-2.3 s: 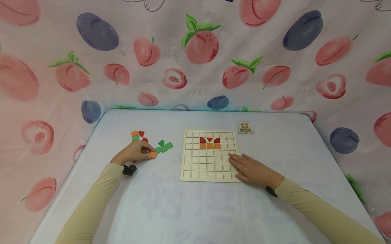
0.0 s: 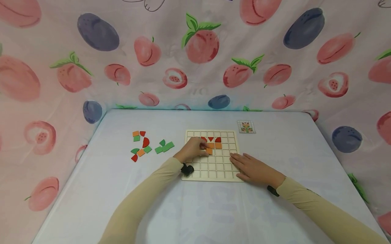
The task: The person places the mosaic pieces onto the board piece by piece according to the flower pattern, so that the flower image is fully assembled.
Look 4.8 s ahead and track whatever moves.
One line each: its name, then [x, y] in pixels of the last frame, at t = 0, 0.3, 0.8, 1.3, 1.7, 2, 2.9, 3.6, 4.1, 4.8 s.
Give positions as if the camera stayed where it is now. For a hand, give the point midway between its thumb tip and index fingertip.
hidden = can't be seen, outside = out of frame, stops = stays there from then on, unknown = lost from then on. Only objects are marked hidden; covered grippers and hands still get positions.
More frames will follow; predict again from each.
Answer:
left hand: [211, 152] [212, 152] [213, 152] [212, 152] [202, 146] [186, 139] [165, 143] [162, 141] stops

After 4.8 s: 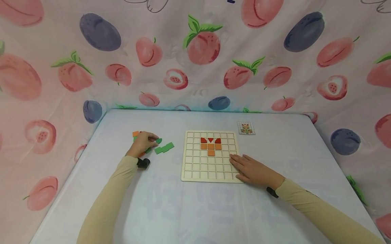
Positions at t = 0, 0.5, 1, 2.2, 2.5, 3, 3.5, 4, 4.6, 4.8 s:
green quarter-circle tile: [159, 141] [169, 138] [191, 141] [218, 152] stops
left hand: [160, 142] [170, 140] [192, 142] [219, 153] [219, 154] [218, 153] [219, 154] [219, 153] [217, 152] [213, 150]

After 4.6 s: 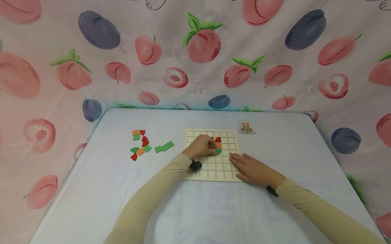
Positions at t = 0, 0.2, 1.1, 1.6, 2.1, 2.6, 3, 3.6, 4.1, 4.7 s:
left hand: [217, 151] [213, 149] [171, 142] [152, 144] [139, 146] [137, 150] [137, 148] [135, 149] [133, 149] [136, 150]

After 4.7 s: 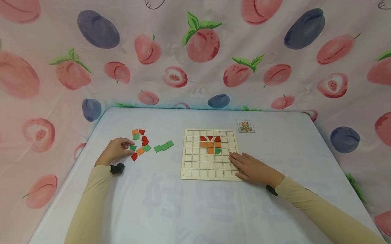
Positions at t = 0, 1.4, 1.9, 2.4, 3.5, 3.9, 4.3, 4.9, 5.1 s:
green quarter-circle tile: [133, 148] [134, 142] [155, 140] [179, 143] [202, 149] stops
left hand: [136, 149] [136, 144] [157, 141] [182, 144] [206, 151] stops

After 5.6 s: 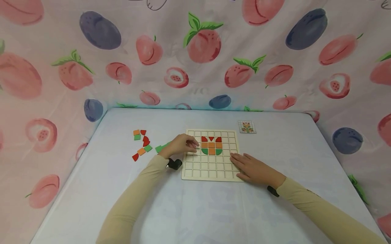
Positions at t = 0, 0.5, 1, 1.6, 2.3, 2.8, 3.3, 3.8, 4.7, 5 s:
green square tile: [159, 149] [159, 149] [159, 149] [159, 149] [158, 148] [158, 148] [159, 147] [170, 145] [201, 153] [206, 155]
left hand: [198, 149] [181, 143] [166, 143] [160, 149] [159, 149] [158, 149] [159, 147] [170, 147] [201, 153] [206, 155]

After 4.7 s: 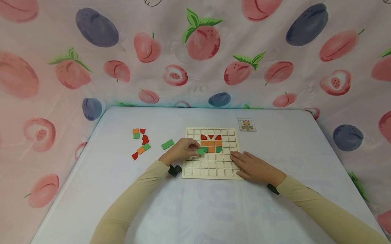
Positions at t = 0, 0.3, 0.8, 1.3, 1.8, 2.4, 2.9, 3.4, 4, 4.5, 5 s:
green square tile: [200, 151] [206, 153] [208, 155] [211, 157] stops
red quarter-circle tile: [135, 156] [135, 156] [135, 156] [135, 156] [135, 156] [135, 156] [135, 156] [135, 156] [135, 156] [134, 154] [130, 149]
left hand: [200, 152] [206, 154] [209, 156] [212, 157] [212, 157] [209, 156] [190, 145] [160, 139] [141, 146] [138, 153] [135, 150]

